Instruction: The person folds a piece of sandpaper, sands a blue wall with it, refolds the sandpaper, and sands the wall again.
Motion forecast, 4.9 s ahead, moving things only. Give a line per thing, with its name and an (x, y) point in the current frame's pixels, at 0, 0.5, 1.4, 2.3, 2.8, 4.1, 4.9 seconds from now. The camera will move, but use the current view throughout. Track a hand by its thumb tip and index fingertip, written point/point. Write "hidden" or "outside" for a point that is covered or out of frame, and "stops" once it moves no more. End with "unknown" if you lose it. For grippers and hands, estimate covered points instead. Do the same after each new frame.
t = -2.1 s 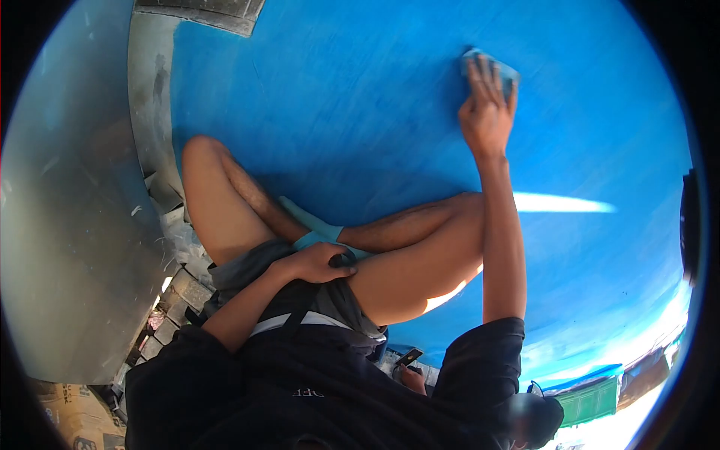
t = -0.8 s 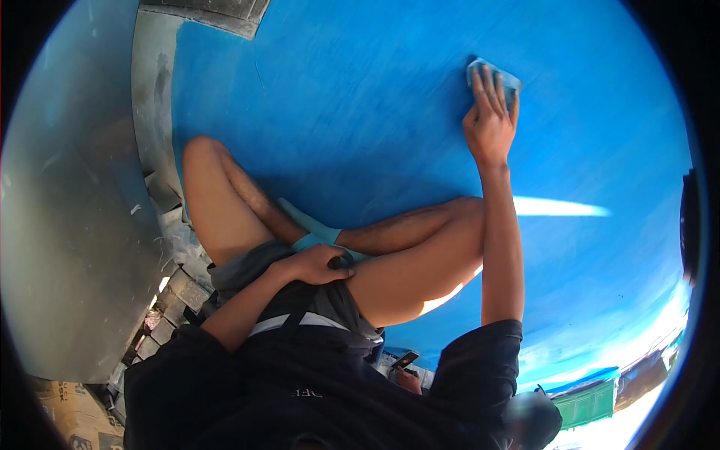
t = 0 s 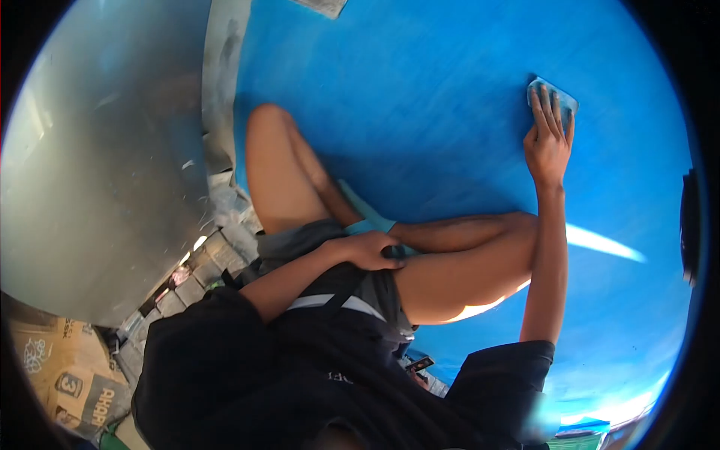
light blue folded sandpaper: (552, 98) (558, 97) (551, 102) (551, 106) (550, 102) (595, 144) (585, 144)
right hand: (547, 123)/(540, 89) (546, 120)/(539, 85) (542, 125)/(533, 92) (544, 130)/(536, 96) (542, 126)/(533, 92) (581, 161)/(586, 130) (571, 164)/(576, 130)

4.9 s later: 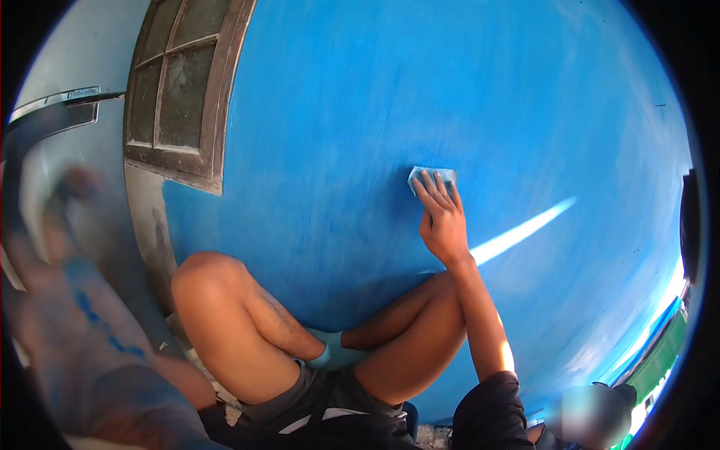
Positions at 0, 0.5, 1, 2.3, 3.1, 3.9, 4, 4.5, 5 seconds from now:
light blue folded sandpaper: (433, 181) (429, 183) (429, 183) (396, 180) (429, 173) (381, 207) (406, 183) (403, 190) (401, 194)
small dark sandpaper piece: (74, 186) hidden hidden (121, 300) (312, 425) hidden hidden hidden hidden
left hand: (25, 257)/(31, 175) (146, 229)/(135, 148) (331, 343)/(311, 237) (140, 293)/(138, 285) (324, 432)/(330, 428) (368, 404)/(351, 399) stops
right hand: (433, 207)/(417, 179) (433, 209)/(415, 180) (429, 211)/(414, 183) (394, 204)/(378, 180) (417, 192)/(413, 163) (380, 231)/(362, 208) (401, 204)/(392, 175) (403, 210)/(390, 183) (394, 219)/(381, 195)

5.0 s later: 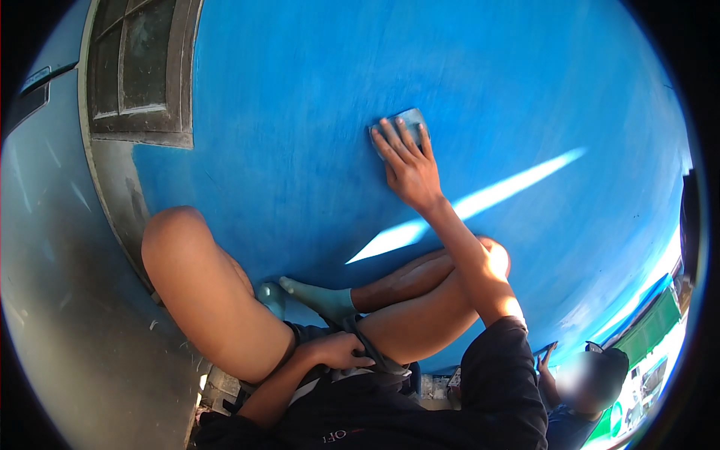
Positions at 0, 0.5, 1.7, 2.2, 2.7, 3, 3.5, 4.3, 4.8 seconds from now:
light blue folded sandpaper: (398, 129) (395, 129) (417, 119) (523, 118) (540, 156) (509, 136) (492, 131) (462, 125) (387, 129)
right hand: (391, 158)/(375, 130) (388, 157)/(374, 131) (406, 144)/(395, 115) (504, 120)/(513, 95) (528, 143)/(544, 132) (487, 132)/(504, 115) unknown

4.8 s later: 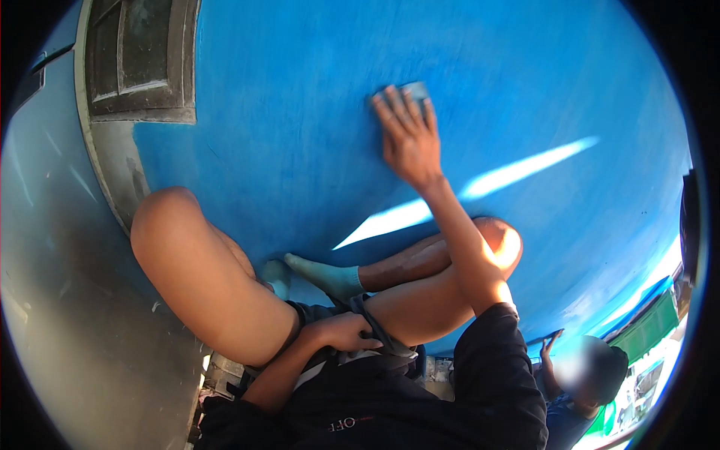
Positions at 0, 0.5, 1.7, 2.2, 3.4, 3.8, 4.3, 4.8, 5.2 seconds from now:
light blue folded sandpaper: (402, 101) (465, 74) (499, 66) (479, 97) (478, 54) (419, 114) (401, 111) (421, 55) (361, 134)
right hand: (388, 130)/(375, 101) (442, 88)/(447, 57) (472, 73)/(483, 47) (446, 111)/(463, 79) (441, 63)/(453, 30) (405, 135)/(391, 108) (382, 143)/(372, 110) (393, 74)/(390, 45) (352, 161)/(334, 138)

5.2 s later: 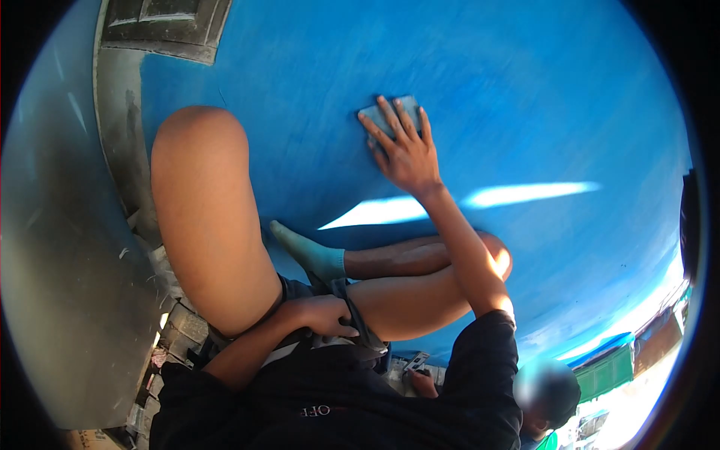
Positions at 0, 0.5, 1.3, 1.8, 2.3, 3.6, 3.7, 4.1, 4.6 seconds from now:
light blue folded sandpaper: (389, 118) (507, 80) (589, 177) (563, 210) (574, 126) (458, 56) (450, 61) stops
right hand: (372, 142)/(361, 114) (478, 83)/(482, 57) (578, 160)/(593, 150) (557, 198)/(575, 193) (557, 106)/(579, 99) (429, 64)/(432, 34) (428, 72)/(435, 41) (425, 76)/(431, 45) (433, 81)/(425, 50)

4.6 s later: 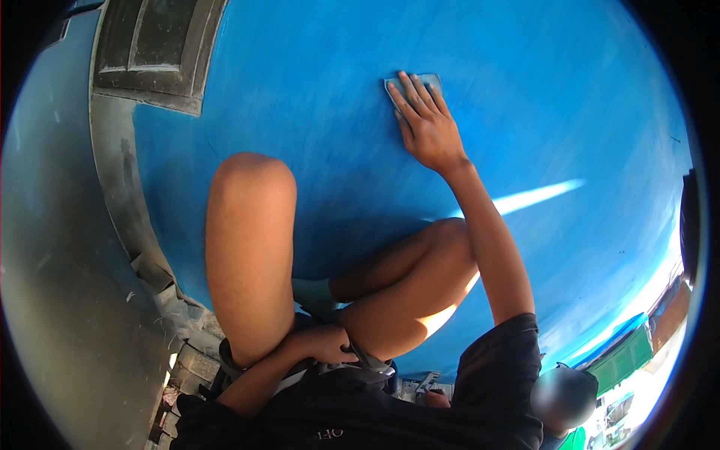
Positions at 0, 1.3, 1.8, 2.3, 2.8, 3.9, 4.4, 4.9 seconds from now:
light blue folded sandpaper: (413, 92) (421, 141) (330, 182) (559, 207) (553, 220) (309, 231) (402, 92) (409, 137)
right hand: (401, 114)/(390, 86) (401, 156)/(406, 128) (331, 205)/(309, 186) (558, 190)/(568, 188) (556, 206)/(564, 212) (302, 257)/(293, 231) (369, 110)/(377, 77) (371, 154)/(387, 122)

